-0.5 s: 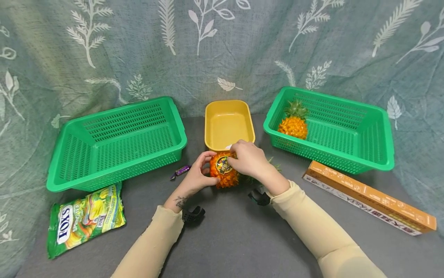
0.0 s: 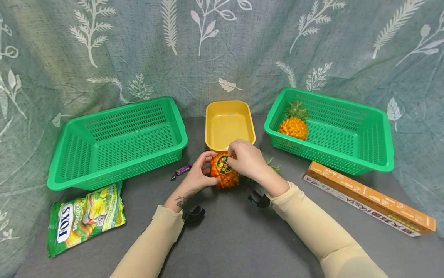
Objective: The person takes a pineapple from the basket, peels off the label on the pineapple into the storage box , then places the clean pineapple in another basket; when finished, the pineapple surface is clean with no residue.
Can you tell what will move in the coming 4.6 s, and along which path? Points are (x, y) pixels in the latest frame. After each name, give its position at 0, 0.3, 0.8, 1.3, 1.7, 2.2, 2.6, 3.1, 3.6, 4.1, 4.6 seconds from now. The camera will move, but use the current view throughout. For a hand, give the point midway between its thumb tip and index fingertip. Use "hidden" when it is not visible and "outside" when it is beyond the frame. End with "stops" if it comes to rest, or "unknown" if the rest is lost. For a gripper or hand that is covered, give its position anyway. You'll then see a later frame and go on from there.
orange pineapple with green crown: (231, 170) (231, 170) (233, 170) (234, 170) (233, 170) (231, 170) (229, 169) (229, 170) (230, 171) (230, 173) (233, 192)
round sticker label with white back: (224, 164) (225, 153) (230, 108) (240, 130) (242, 142) stops
left hand: (210, 166) (211, 166) (211, 167) (211, 167) (211, 167) (211, 167) (200, 163) (151, 164) (136, 163) (134, 159) (135, 159)
right hand: (222, 159) (220, 153) (230, 117) (228, 118) (222, 128) (216, 161) (213, 167) (209, 168) (210, 171) (211, 175) (219, 197)

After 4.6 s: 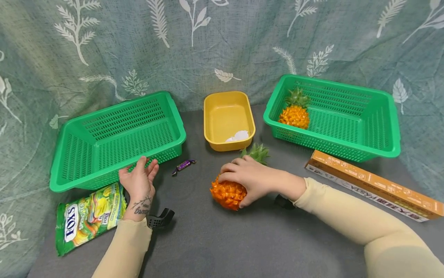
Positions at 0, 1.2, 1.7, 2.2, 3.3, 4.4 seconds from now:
orange pineapple with green crown: (233, 187) (257, 188) (258, 185) (258, 185) (257, 185) (260, 187)
right hand: (220, 192) (244, 193) (253, 169) (252, 176) (247, 174) (251, 184)

